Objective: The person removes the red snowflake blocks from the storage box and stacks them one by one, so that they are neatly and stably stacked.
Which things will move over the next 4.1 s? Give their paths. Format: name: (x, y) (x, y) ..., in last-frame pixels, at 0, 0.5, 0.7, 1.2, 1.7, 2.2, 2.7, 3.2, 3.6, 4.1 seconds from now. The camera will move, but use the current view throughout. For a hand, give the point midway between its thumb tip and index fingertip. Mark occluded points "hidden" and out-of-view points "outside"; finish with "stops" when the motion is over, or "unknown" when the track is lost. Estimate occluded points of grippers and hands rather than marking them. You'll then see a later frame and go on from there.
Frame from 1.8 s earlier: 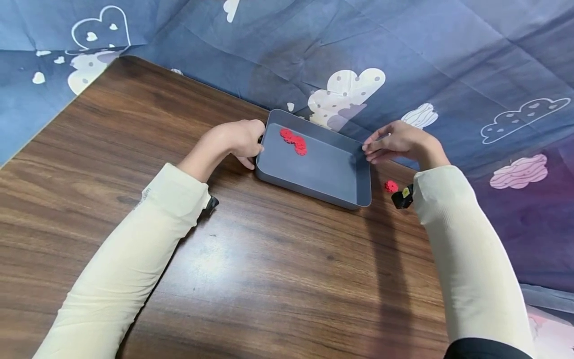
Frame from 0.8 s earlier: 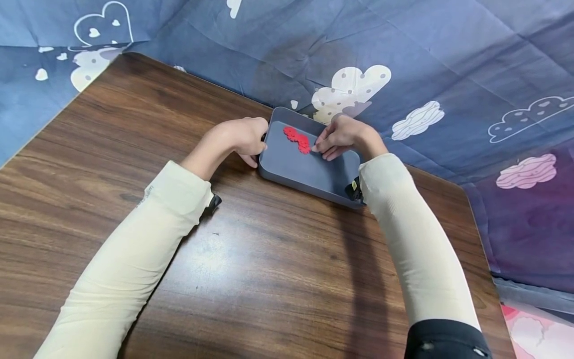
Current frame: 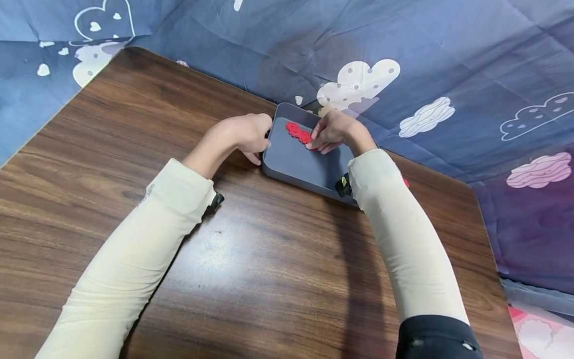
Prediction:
red snowflake block: (308, 144) (315, 145) (321, 146) (345, 146) (373, 147) (402, 161) (411, 178) (406, 183) stops
right hand: (318, 144) (325, 143) (331, 144) (355, 143) (383, 143) (412, 159) (424, 176) (420, 182) (420, 182) (415, 171)

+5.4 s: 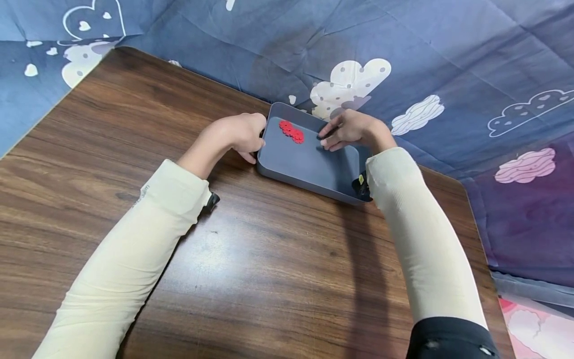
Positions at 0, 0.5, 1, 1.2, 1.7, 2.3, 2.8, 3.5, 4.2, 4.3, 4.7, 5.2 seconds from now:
red snowflake block: (298, 137) (298, 137) (298, 135) (299, 135) (301, 139) (306, 145) (317, 142) (344, 142) (365, 145) (368, 145) (385, 151) (402, 165)
right hand: (329, 141) (311, 137) (308, 139) (309, 139) (312, 142) (317, 140) (329, 140) (355, 139) (376, 144) (379, 144) (396, 150) (413, 165)

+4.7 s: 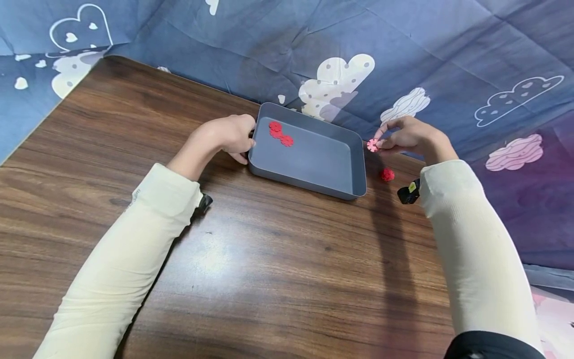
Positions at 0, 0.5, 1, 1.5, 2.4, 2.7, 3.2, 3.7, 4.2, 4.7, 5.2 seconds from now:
red snowflake block: (373, 146) (391, 158) (390, 170) stops
right hand: (385, 144) (402, 158) (402, 168) (402, 170) (403, 166) (398, 156) (376, 140) (354, 133) (329, 133) (310, 136) (295, 137)

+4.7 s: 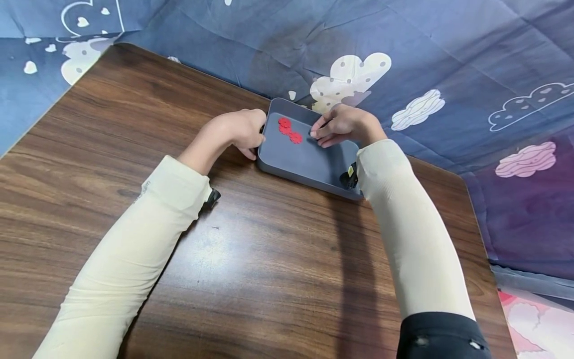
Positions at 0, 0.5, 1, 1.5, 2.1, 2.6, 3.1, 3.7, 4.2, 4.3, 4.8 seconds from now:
red snowflake block: (296, 138) (295, 137) (297, 136) (298, 136) (306, 135) (333, 135) (359, 138) (389, 151) (399, 159) (401, 162) (400, 169)
right hand: (320, 135) (305, 135) (306, 137) (307, 136) (316, 133) (341, 133) (368, 136) (401, 148) (411, 158) (413, 160) (414, 168)

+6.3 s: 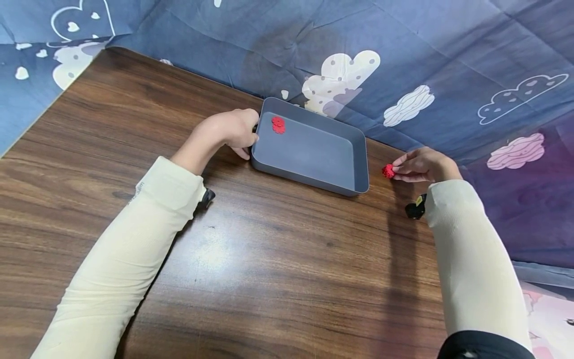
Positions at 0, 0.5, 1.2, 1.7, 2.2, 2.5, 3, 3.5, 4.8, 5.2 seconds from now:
right hand: (403, 169) (406, 165) (393, 143) (373, 132) (337, 132) (318, 135) (297, 132) (289, 129) (294, 125) (302, 127)

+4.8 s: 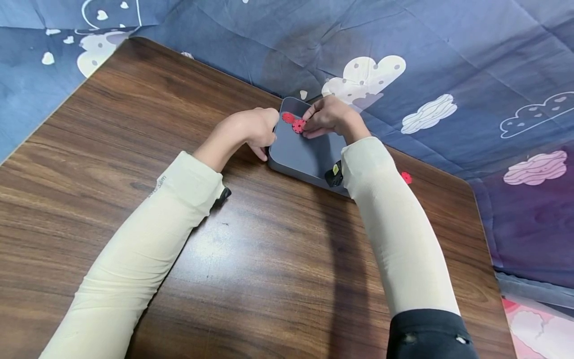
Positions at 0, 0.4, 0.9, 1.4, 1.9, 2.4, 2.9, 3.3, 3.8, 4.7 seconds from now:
red snowflake block: (299, 126) (307, 129) (323, 131) (342, 131) (363, 135) (387, 138) (409, 154) (413, 167) (410, 174) (408, 177)
right hand: (312, 127) (320, 128) (336, 128) (354, 129) (374, 134) (398, 139) (421, 154) (426, 167) (423, 174) (424, 176)

